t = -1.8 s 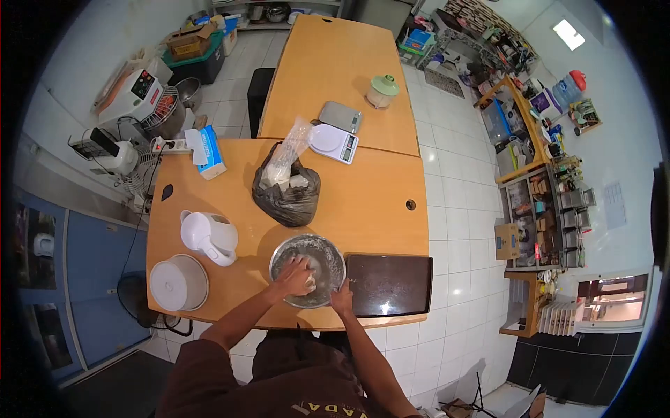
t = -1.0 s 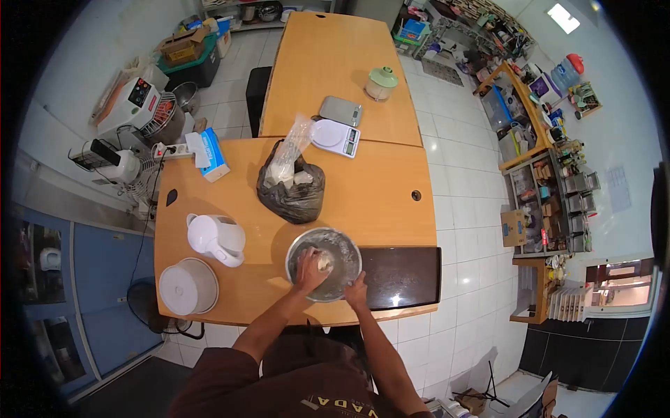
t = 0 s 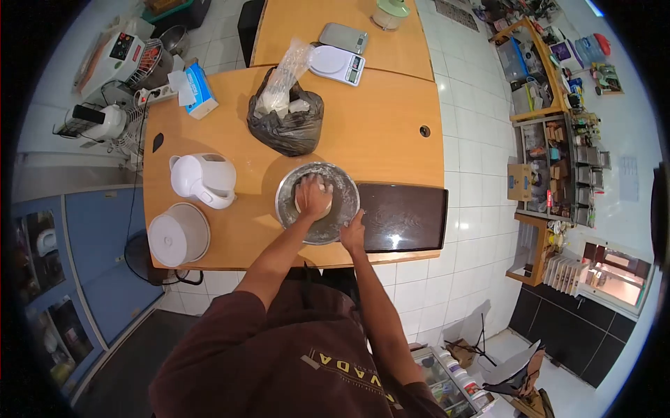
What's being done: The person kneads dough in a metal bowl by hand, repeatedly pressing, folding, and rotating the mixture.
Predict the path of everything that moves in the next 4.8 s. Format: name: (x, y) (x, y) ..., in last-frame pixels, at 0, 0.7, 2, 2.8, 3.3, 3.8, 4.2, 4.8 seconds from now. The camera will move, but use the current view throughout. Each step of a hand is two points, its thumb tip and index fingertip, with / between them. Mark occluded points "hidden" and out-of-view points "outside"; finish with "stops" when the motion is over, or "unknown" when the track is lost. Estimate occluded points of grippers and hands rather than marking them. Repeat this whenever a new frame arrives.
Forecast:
metal mixing bowl: (317, 203) (318, 203) (321, 198) (323, 200) (325, 200) (330, 197) (322, 199) (299, 210)
ball of pale dough: (313, 200) (315, 217) (317, 207) (321, 208) (324, 205) (330, 199) (325, 210) (300, 218)
left hand: (329, 185)/(320, 176) (332, 223)/(334, 203) (343, 207)/(337, 190) (323, 214)/(333, 191) (337, 217)/(334, 191) (356, 192)/(349, 183) (337, 218)/(334, 201) (333, 216)/(327, 203)
right hand: (342, 224)/(361, 208) (343, 226)/(363, 210) (342, 226)/(360, 212) (346, 228)/(362, 214) (345, 227)/(362, 214) (347, 226)/(366, 216) (344, 225)/(361, 212) (327, 231)/(340, 215)

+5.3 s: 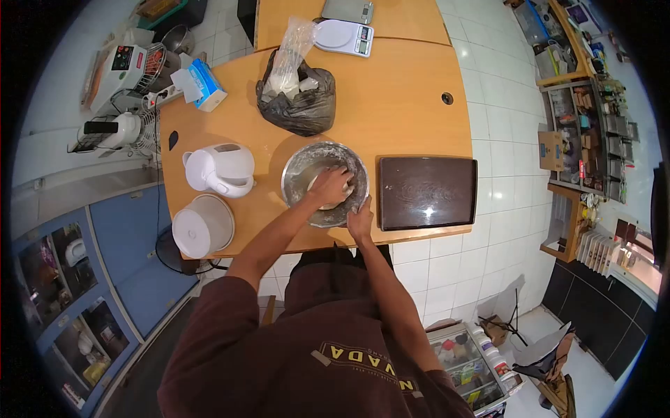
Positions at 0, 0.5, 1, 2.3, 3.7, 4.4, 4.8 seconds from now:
metal mixing bowl: (325, 185) (329, 180) (333, 176) (340, 174) (341, 173) (342, 174) (341, 179)
ball of pale dough: (331, 191) (318, 188) (330, 183) (337, 179) (339, 182) (346, 189) (346, 188)
left hand: (350, 189)/(349, 175) (318, 195)/(324, 165) (346, 186)/(340, 164) (359, 166)/(348, 161) (358, 175)/(350, 168) (361, 182)/(354, 172) (362, 180)/(354, 167)
right hand: (352, 209)/(365, 194) (358, 204)/(369, 188) (358, 204)/(374, 188) (361, 208)/(381, 192) (362, 203)/(383, 188) (365, 202)/(384, 187) (365, 208)/(386, 190)

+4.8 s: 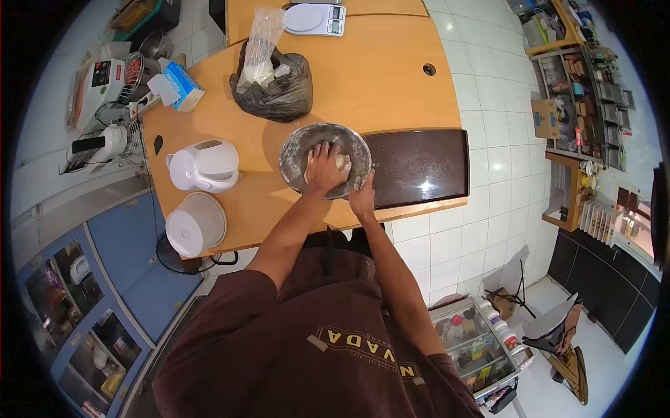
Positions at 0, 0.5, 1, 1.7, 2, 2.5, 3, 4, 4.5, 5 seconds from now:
metal mixing bowl: (326, 161) (326, 170) (333, 192) (305, 223) (247, 239) (178, 246) (169, 238) stops
ball of pale dough: (331, 169) (332, 186) (337, 207) (310, 238) (248, 265) (184, 264) (179, 252) (164, 246) (177, 253) (177, 248)
left hand: (347, 160)/(337, 148) (337, 184)/(334, 169) (320, 223)/(321, 204) (279, 250)/(277, 241) (247, 271)/(231, 253) (189, 275)/(172, 252) (179, 260)/(167, 239) (164, 244)/(151, 233) (187, 257)/(174, 237) (183, 237)/(176, 230)
right hand: (353, 188)/(373, 168) (356, 192)/(366, 175) (360, 207)/(362, 193) (342, 232)/(337, 221) (283, 253)/(278, 244) (201, 264)/(203, 255) (192, 252)/(192, 244) (193, 242)/(196, 237) stops

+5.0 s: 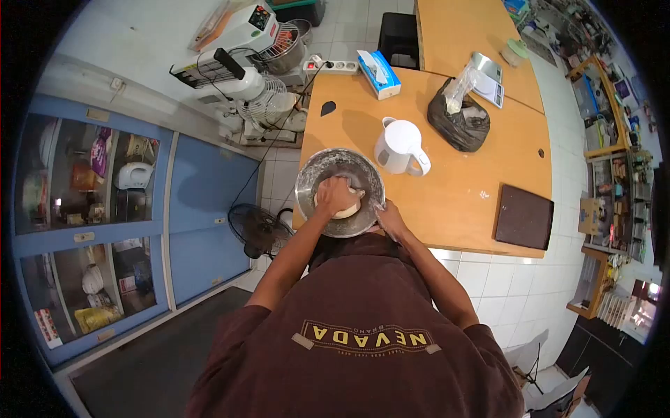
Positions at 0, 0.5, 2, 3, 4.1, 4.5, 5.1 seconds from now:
ball of pale dough: (340, 204) (352, 205) (354, 197) (345, 196) (345, 196) (351, 196) (344, 189)
left hand: (361, 195)/(348, 186) (364, 211)/(348, 185) (367, 201)/(358, 180) (359, 201)/(349, 184) (358, 205)/(351, 188) (366, 195)/(356, 186) (357, 180)/(344, 177)

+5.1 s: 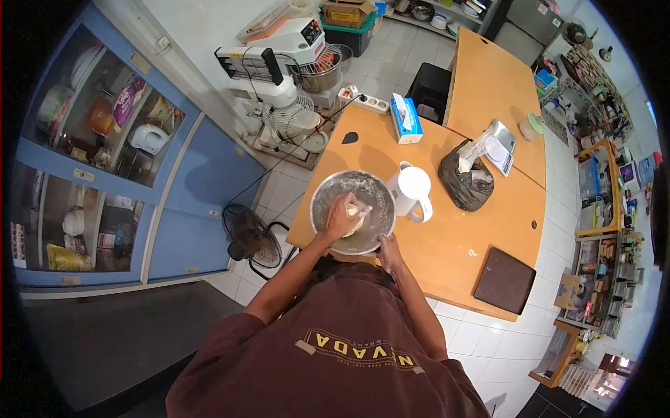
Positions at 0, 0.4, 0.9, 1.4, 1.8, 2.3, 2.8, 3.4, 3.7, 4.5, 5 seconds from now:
ball of pale dough: (351, 215) (355, 225) (356, 220) (356, 215) (358, 227) (357, 223) (361, 227) (361, 230) (360, 222) stops
left hand: (365, 210)/(354, 205) (364, 233)/(363, 216) (374, 214)/(363, 203) (362, 219)/(362, 205) (369, 236)/(366, 217) (367, 200)/(357, 203) (362, 236)/(362, 201) (367, 235)/(373, 212) (374, 217)/(364, 203) (374, 224)/(375, 206) (375, 197)/(365, 199)

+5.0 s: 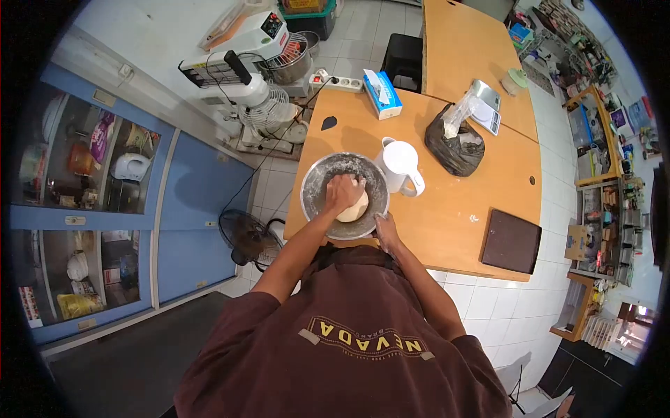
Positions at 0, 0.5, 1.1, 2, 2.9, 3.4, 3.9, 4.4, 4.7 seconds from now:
left hand: (362, 179)/(353, 183) (359, 212)/(357, 192) (367, 201)/(357, 179) (355, 220)/(358, 182) (356, 216)/(352, 189) (369, 196)/(357, 193) (358, 192)/(353, 187) (365, 211)/(357, 187) (368, 202)/(356, 182)

